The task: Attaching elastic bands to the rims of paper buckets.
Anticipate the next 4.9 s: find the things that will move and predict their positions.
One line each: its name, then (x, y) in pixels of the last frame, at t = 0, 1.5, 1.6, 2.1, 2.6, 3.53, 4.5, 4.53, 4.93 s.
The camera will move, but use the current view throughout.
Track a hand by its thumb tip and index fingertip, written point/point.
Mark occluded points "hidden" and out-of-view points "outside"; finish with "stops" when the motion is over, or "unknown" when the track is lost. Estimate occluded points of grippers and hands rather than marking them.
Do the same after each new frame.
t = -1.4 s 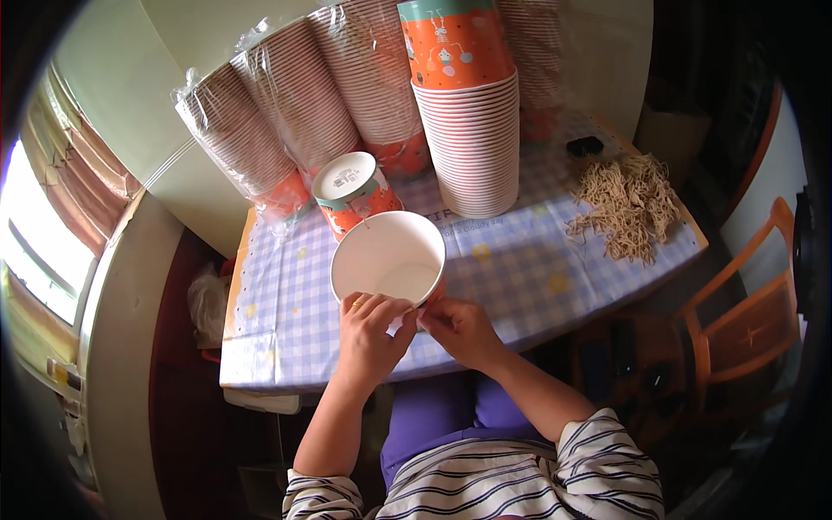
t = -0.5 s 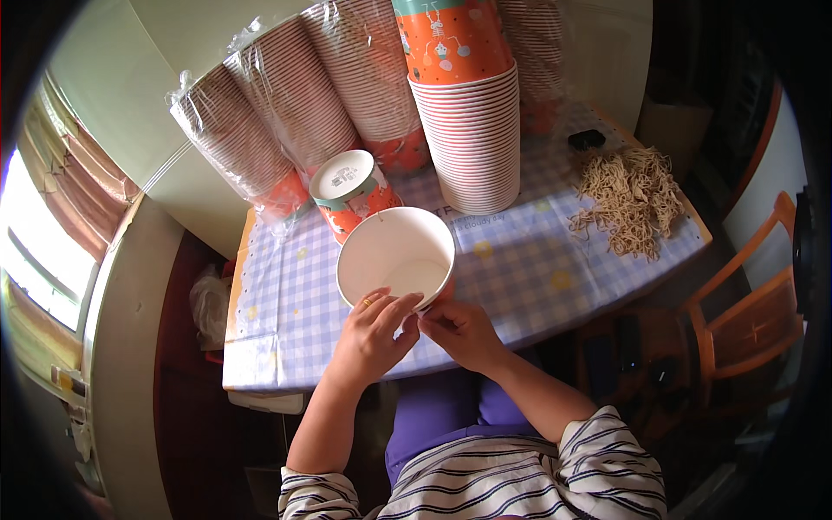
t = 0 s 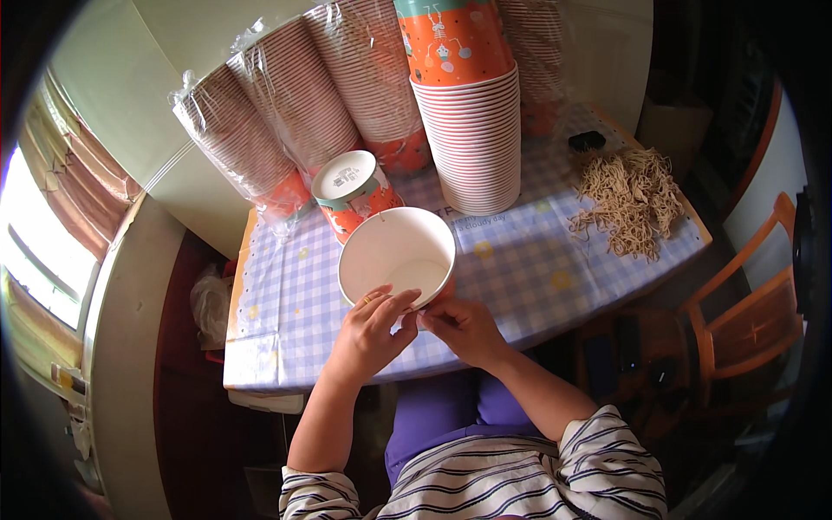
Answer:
orange paper bucket: (398, 261) (402, 289) (402, 289) (390, 281) (382, 272) (378, 270) (425, 223) (429, 219) (351, 132)
tan elastic band: (420, 313) (470, 265) (463, 265) (442, 289) (437, 288) (448, 285) (372, 220) (369, 217) (333, 186)
left hand: (411, 312)/(414, 296) (346, 310)/(353, 278) (410, 328)/(409, 295) (413, 333)/(416, 321) (442, 295)/(431, 289) (440, 287)/(440, 262) (415, 293)/(406, 285) (415, 291)/(407, 284) (336, 249)/(336, 241)
right hand: (424, 320)/(425, 320) (477, 273)/(475, 268) (470, 276)/(467, 268) (442, 295)/(443, 290) (440, 296)/(441, 290) (439, 295)/(440, 288) (471, 278)/(482, 259) (477, 271)/(485, 256) (432, 120)/(423, 112)

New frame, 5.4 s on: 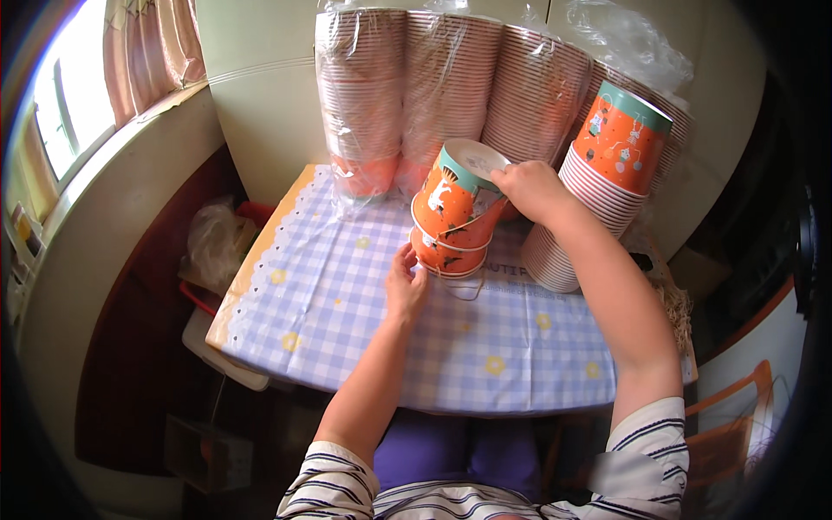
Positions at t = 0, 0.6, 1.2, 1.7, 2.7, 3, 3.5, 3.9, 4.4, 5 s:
orange paper bucket: (459, 195) (455, 212) (454, 217) (452, 218) (455, 219) stops
tan elastic band: (454, 230) (455, 244) (456, 248) (457, 261) (470, 277) stops
right hand: (507, 182)/(505, 180) (491, 195)/(491, 194) (487, 204)/(487, 204) (492, 213)/(490, 210) (496, 287)/(494, 280) (488, 289)/(486, 281) (501, 253)/(506, 240) (471, 223)/(473, 207) (480, 212)/(483, 208) (481, 213)/(483, 206)

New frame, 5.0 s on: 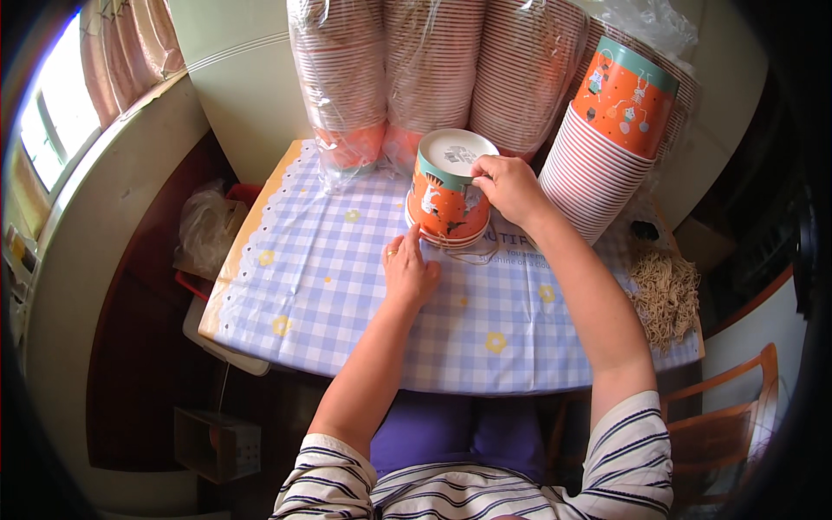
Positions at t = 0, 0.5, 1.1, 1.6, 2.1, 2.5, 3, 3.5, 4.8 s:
orange paper bucket: (625, 96) (625, 96) (625, 96) (625, 96) (625, 96) (625, 96) (619, 98) (620, 94) (563, 269)
right hand: (474, 180)/(477, 172) (475, 183)/(475, 174) (470, 255)/(471, 245) (485, 270)/(485, 257) (503, 269)/(502, 254) (647, 143)/(655, 130) (646, 85)/(657, 69) (643, 77)/(657, 67) (585, 331)/(585, 329)

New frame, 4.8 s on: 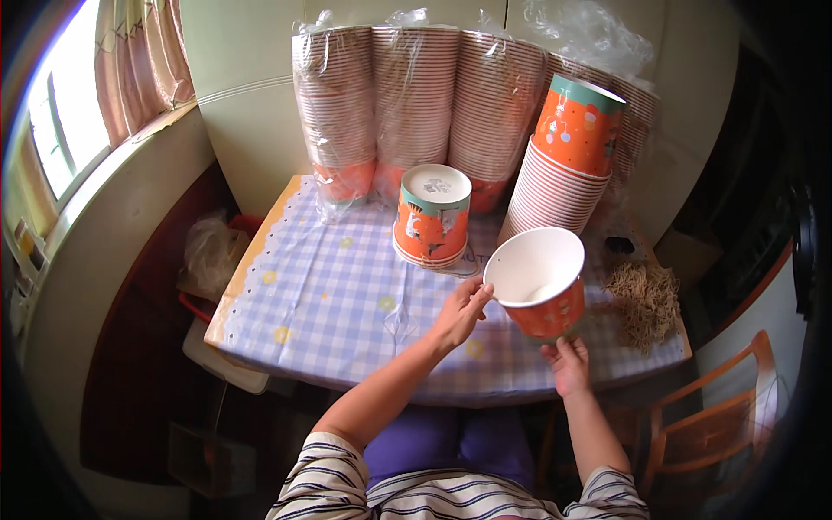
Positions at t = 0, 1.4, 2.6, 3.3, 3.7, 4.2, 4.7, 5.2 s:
orange paper bucket: (537, 283) (567, 301) (567, 301) (567, 301) (567, 301) (567, 301) (553, 301) (526, 302)
left hand: (491, 287)/(490, 281) (380, 233)/(372, 227) (391, 227)/(391, 224) (393, 227)/(395, 228) unknown
right hand: (562, 338)/(562, 336) (466, 249)/(462, 245) (484, 225)/(474, 227) (481, 222)/(466, 226) (480, 224)/(465, 228) (482, 323)/(479, 321) (596, 280)/(592, 272) (604, 264)/(587, 264)

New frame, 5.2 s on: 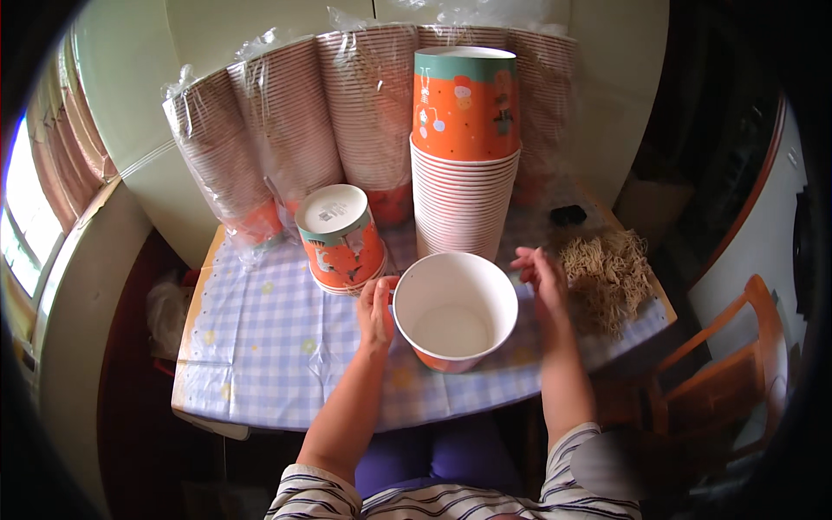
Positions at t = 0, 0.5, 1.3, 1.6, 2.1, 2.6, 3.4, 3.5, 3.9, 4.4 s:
tan elastic band: hidden hidden (556, 279) (597, 219) (644, 157) (475, 258) (447, 255) (448, 259) (440, 259) (440, 256)
left hand: (378, 278)/(393, 279) (378, 280)/(392, 286) (384, 280)/(397, 285) (384, 280)/(397, 284) (387, 282)/(398, 287) (376, 273)/(385, 277) (442, 265)/(441, 257) (440, 267)/(441, 259) (432, 265)/(429, 263) (433, 265)/(430, 261)
right hand: (537, 249)/(518, 251) (560, 288)/(560, 286) (554, 290)/(554, 287) (606, 184)/(604, 186) (655, 14)/(652, 12) (482, 258)/(474, 252) (457, 258)/(451, 246) (455, 261)/(451, 248) (450, 262)/(450, 251) (447, 260)/(450, 252)

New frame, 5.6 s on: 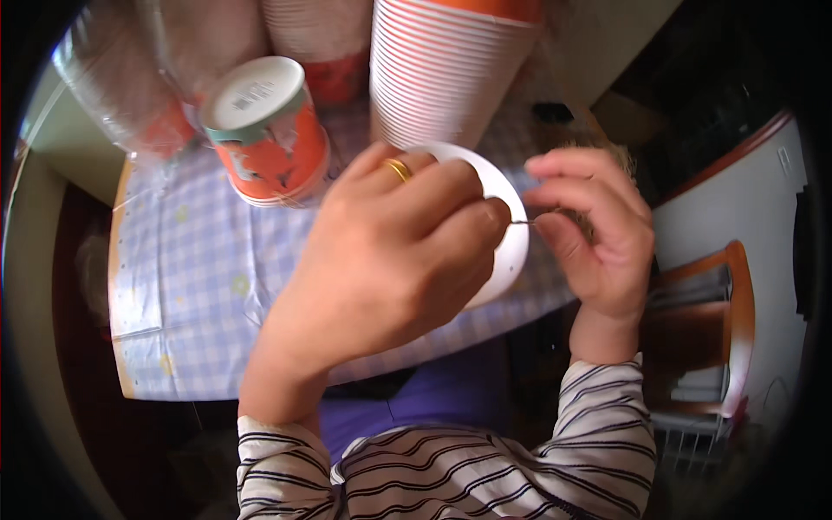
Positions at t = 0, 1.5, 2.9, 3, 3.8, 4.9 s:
tan elastic band: (520, 222) (503, 231) (514, 229) (508, 228) (461, 174) (445, 162)
left hand: (464, 233)/(485, 218) (443, 219)/(462, 212) (458, 214)/(473, 206) (456, 213)/(472, 204) (437, 185)/(441, 170) (423, 176)/(426, 161)
right hand: (536, 214)/(543, 193) (507, 352)/(538, 337) (544, 267)/(551, 183) (525, 279)/(535, 146) (472, 180)/(472, 156) (462, 168)/(467, 155)

